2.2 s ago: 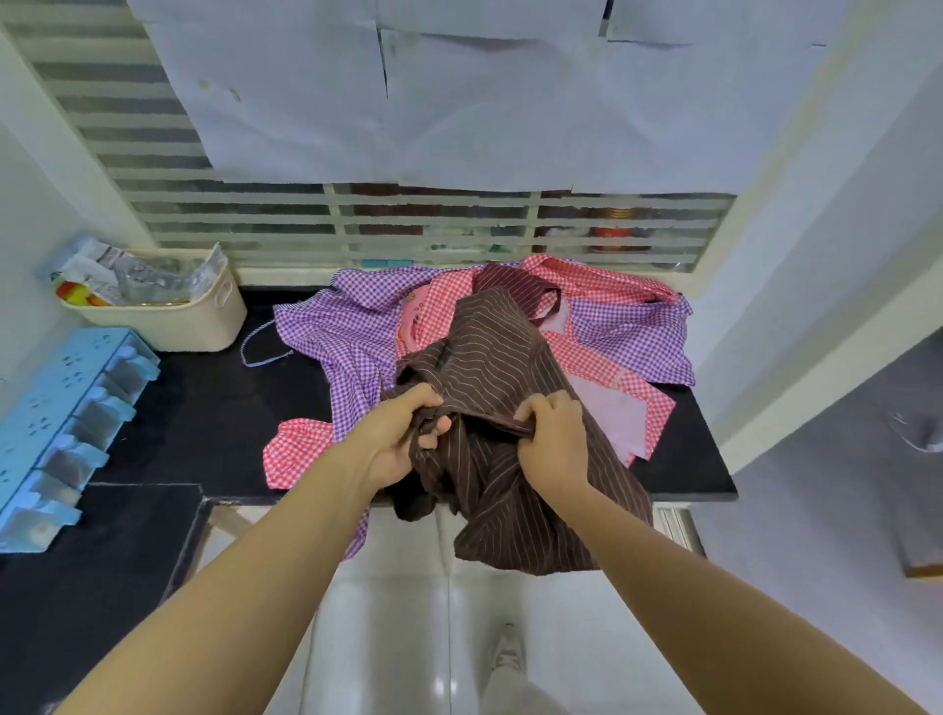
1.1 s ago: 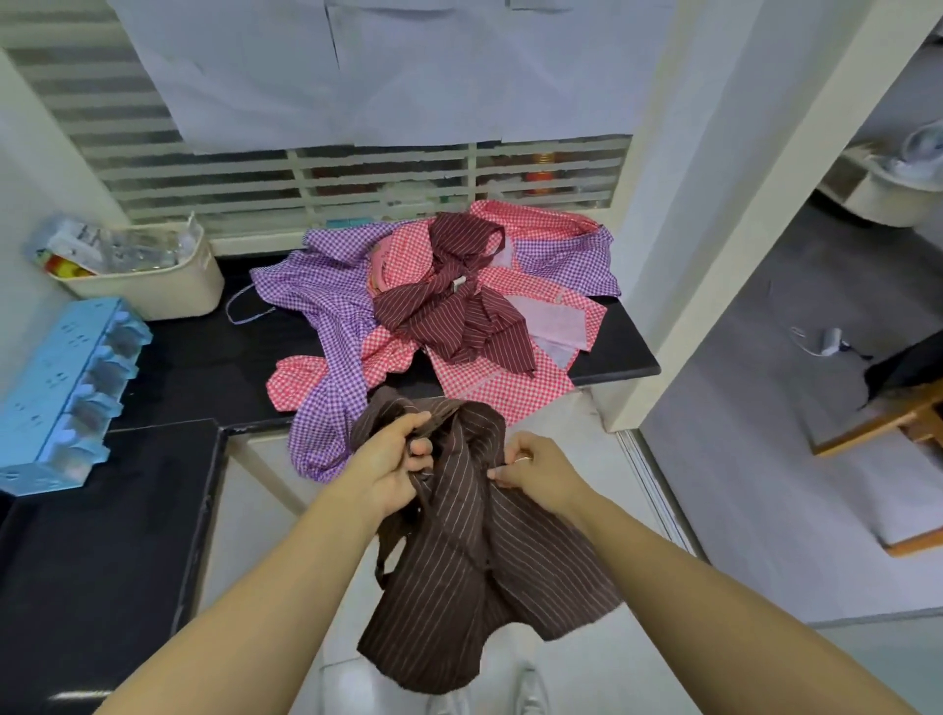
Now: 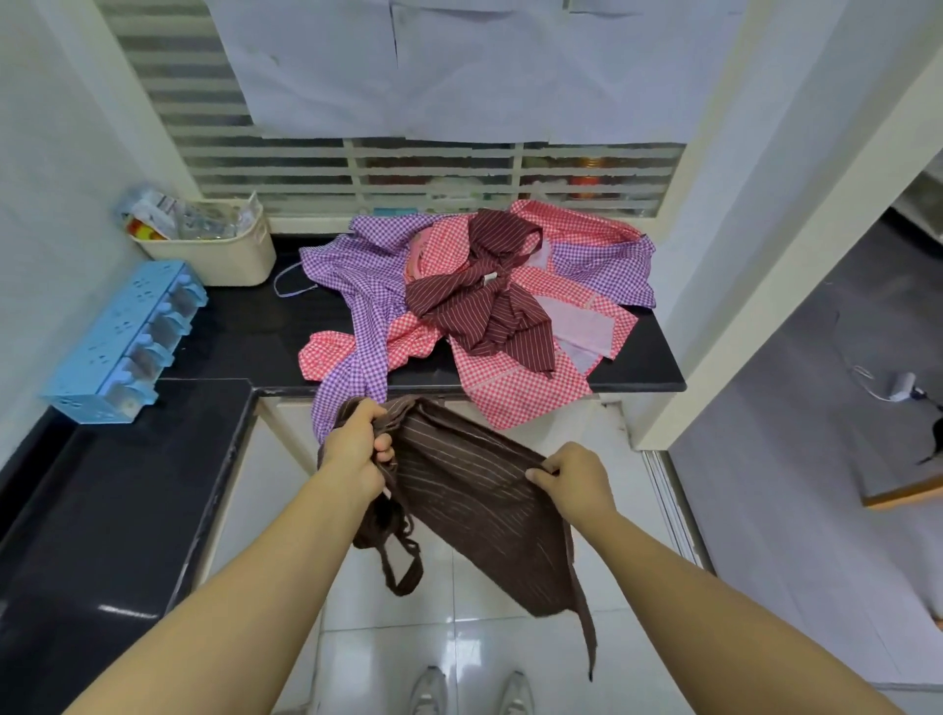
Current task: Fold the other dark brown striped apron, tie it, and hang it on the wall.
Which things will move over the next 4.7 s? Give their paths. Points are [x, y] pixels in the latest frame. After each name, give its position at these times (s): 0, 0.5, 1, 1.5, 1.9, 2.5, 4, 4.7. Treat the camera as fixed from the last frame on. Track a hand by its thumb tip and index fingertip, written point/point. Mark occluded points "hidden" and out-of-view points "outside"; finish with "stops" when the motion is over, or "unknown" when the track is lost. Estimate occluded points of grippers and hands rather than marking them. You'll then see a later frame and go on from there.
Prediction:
dark brown striped apron: [464, 486] [472, 508] [486, 505] [490, 514] [499, 510] [497, 516] [462, 281] [467, 304]
left hand: [386, 414]/[379, 422] [379, 470]/[390, 475] [395, 465]/[387, 477] [346, 450]/[366, 439] [349, 474]/[386, 456] [347, 464]/[371, 462] [382, 209]/[388, 206] [502, 250]/[504, 248]
right hand: [527, 468]/[534, 487] [551, 480]/[557, 464] [594, 481]/[585, 480] [622, 487]/[612, 490] [636, 488]/[622, 482] [624, 476]/[622, 468] [582, 223]/[580, 224] [586, 307]/[591, 317]

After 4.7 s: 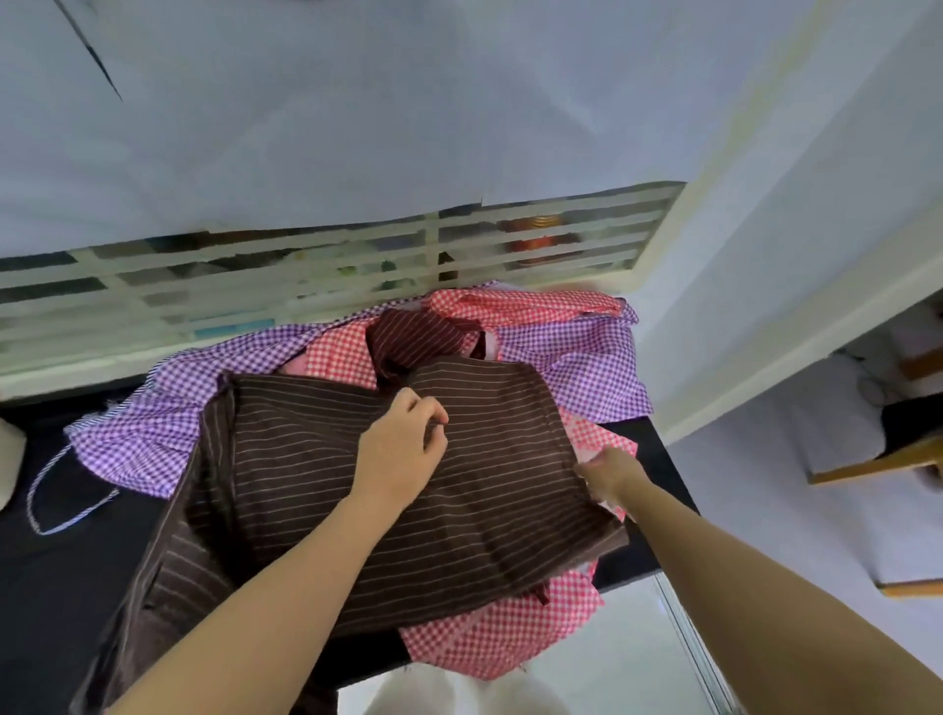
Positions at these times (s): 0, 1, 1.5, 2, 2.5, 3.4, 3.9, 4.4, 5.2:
dark brown striped apron: [398, 516] [438, 492] [458, 490] [467, 487] [462, 487] [433, 466] [427, 497] [428, 501] [390, 502]
left hand: [442, 425]/[444, 420] [511, 397]/[514, 389] [530, 375]/[529, 357] [544, 363]/[542, 360] [538, 381]/[526, 369] [570, 459]/[558, 460] [527, 566]/[508, 530] [349, 653]/[356, 663] [200, 671]/[189, 674]
right hand: [578, 463]/[585, 473] [586, 482]/[589, 496] [575, 456]/[576, 467] [585, 461]/[585, 467] [571, 459]/[576, 459] [643, 521]/[647, 511] [654, 507]/[658, 483] [473, 587]/[467, 551] [273, 606]/[287, 599]

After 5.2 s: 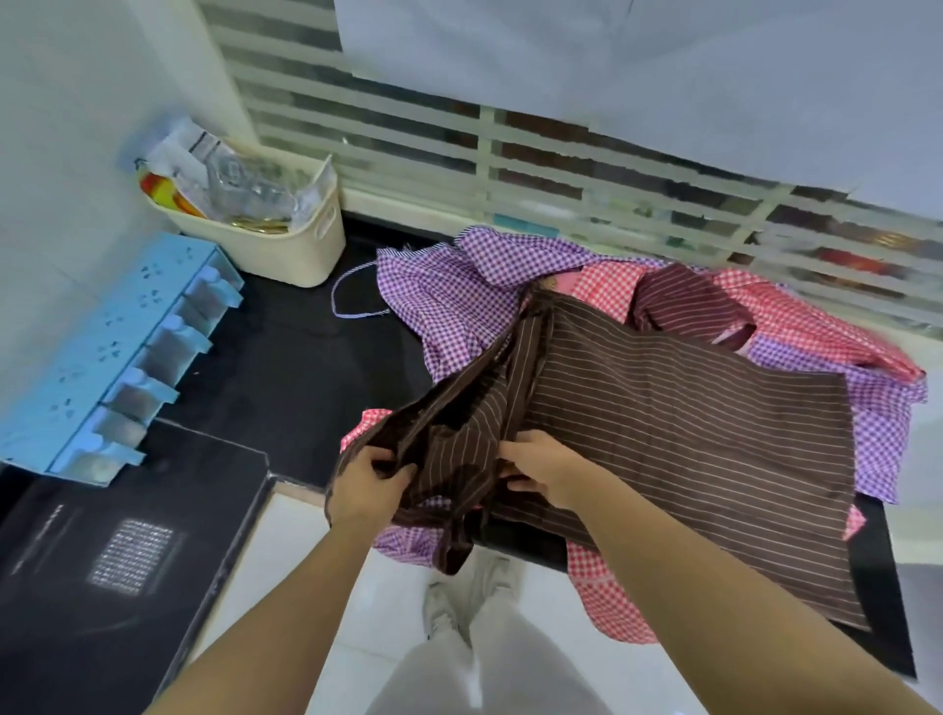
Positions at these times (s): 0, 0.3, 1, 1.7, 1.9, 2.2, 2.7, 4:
dark brown striped apron: [604, 420] [604, 420] [577, 379] [568, 418] [541, 429] [522, 437] [483, 432] [476, 417]
left hand: [410, 460]/[398, 459] [354, 409]/[355, 431] [317, 379]/[308, 394] [342, 438]/[354, 437] [294, 440]/[309, 426] [313, 447]/[321, 462] [305, 477]/[314, 451] [298, 457]/[311, 452]
right hand: [482, 445]/[484, 448] [485, 389]/[477, 398] [426, 343]/[438, 359] [415, 383]/[414, 383] [423, 408]/[417, 403] [385, 407]/[390, 397] [334, 410]/[336, 414] [321, 421]/[333, 430]

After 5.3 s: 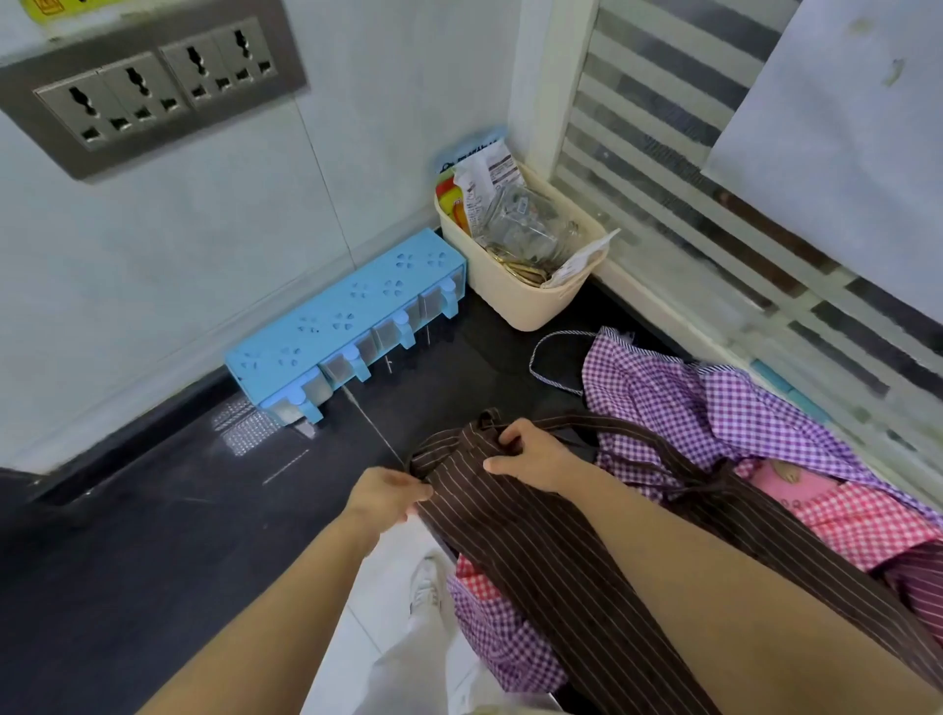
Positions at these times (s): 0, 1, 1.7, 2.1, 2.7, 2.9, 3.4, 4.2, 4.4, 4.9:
dark brown striped apron: [626, 597] [623, 585] [651, 589] [684, 618] [698, 608] [701, 606] [699, 610] [687, 590] [696, 605] [728, 641]
left hand: [432, 485]/[430, 487] [460, 486]/[461, 477] [437, 435]/[437, 416] [526, 465]/[539, 451] [529, 466]/[524, 461] [527, 464]/[522, 462] [528, 466]/[522, 464] [530, 432]/[524, 426] [550, 471]/[552, 452] [636, 615]/[642, 538]
right hand: [484, 461]/[499, 444] [494, 429]/[506, 420] [580, 426]/[572, 421] [643, 494]/[638, 473] [645, 508]/[647, 485] [643, 514]/[646, 491] [624, 509]/[613, 494] [645, 479]/[654, 459] [675, 505]/[683, 474] [670, 617]/[684, 553]

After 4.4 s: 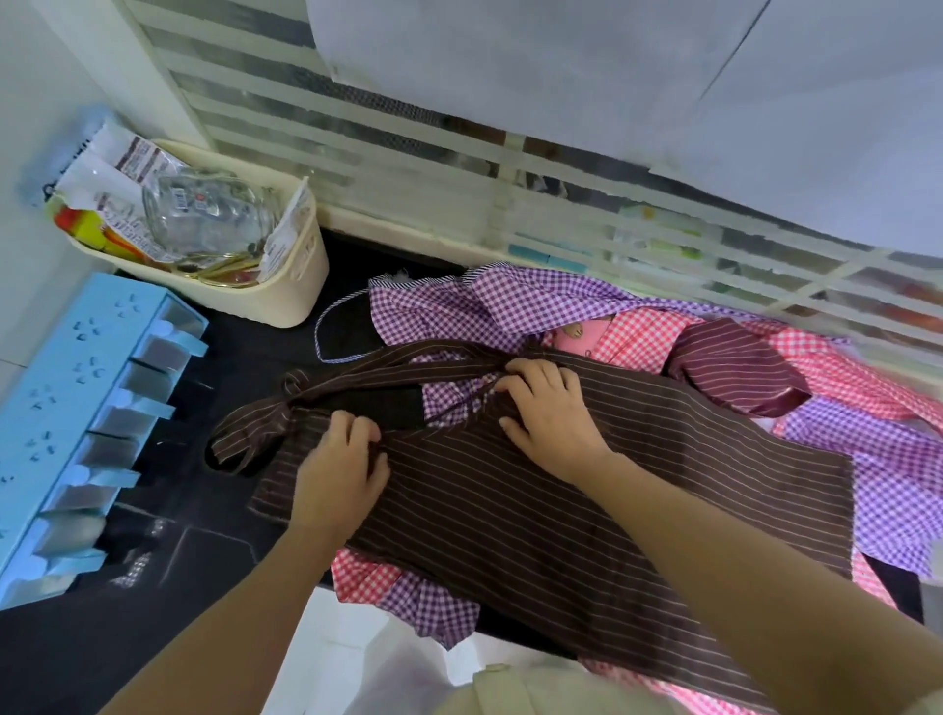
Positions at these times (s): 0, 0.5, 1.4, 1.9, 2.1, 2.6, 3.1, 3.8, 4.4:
dark brown striped apron: [553, 494] [584, 509] [592, 516] [605, 523] [600, 526] [599, 523] [601, 541] [595, 643] [594, 546]
left hand: [385, 454]/[378, 435] [509, 537]/[488, 466] [558, 584]/[565, 531] [512, 573]/[522, 609] [516, 580]/[508, 581] [507, 585]/[505, 598] [434, 557]/[435, 553] [350, 685]/[368, 673] [425, 465]/[453, 479]
right hand: [504, 418]/[499, 386] [533, 522]/[523, 460] [803, 695]/[814, 677] [720, 684]/[697, 697] [711, 680]/[688, 681] [653, 659]/[638, 651] [758, 680]/[749, 678] outside [917, 597]/[887, 594]

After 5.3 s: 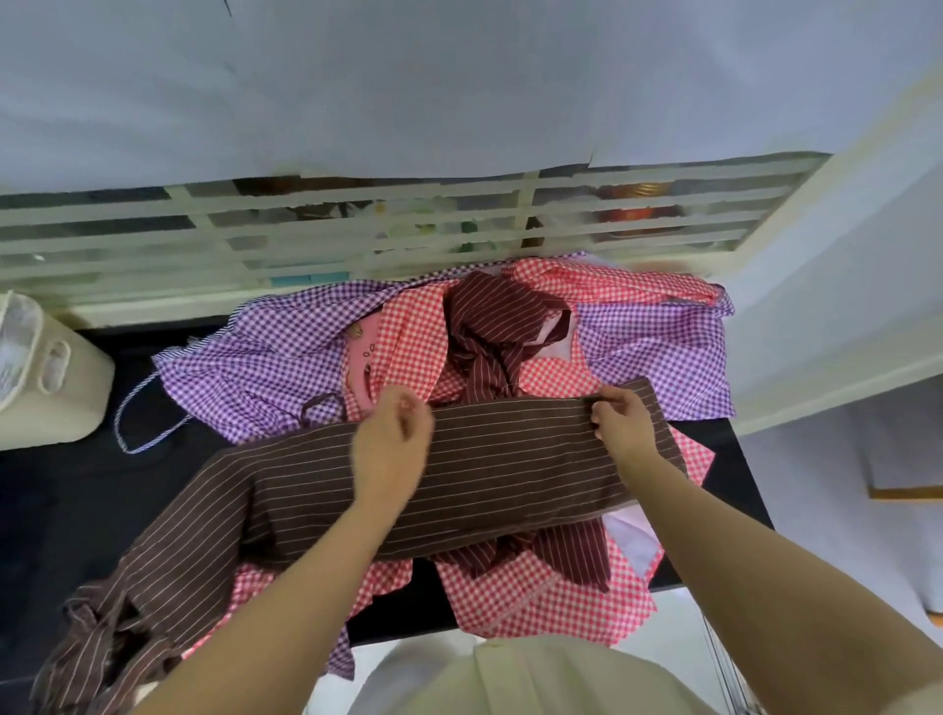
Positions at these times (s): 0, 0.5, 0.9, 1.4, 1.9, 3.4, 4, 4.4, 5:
dark brown striped apron: [383, 486] [420, 481] [420, 481] [420, 481] [427, 481] [385, 491] [376, 476] [370, 475] [365, 479]
left hand: [423, 401]/[418, 400] [559, 457]/[524, 412] [554, 455]/[521, 418] [530, 474]/[508, 434] [362, 507]/[352, 493] [59, 536]/[91, 519] outside/[34, 610] [67, 527]/[92, 529] outside
right hand: [602, 403]/[602, 391] [568, 440]/[556, 403] [556, 455]/[543, 414] [565, 474]/[551, 434] [433, 497]/[407, 436] [283, 545]/[270, 485] [255, 520]/[268, 473] [223, 550]/[195, 498] [224, 554]/[191, 500]

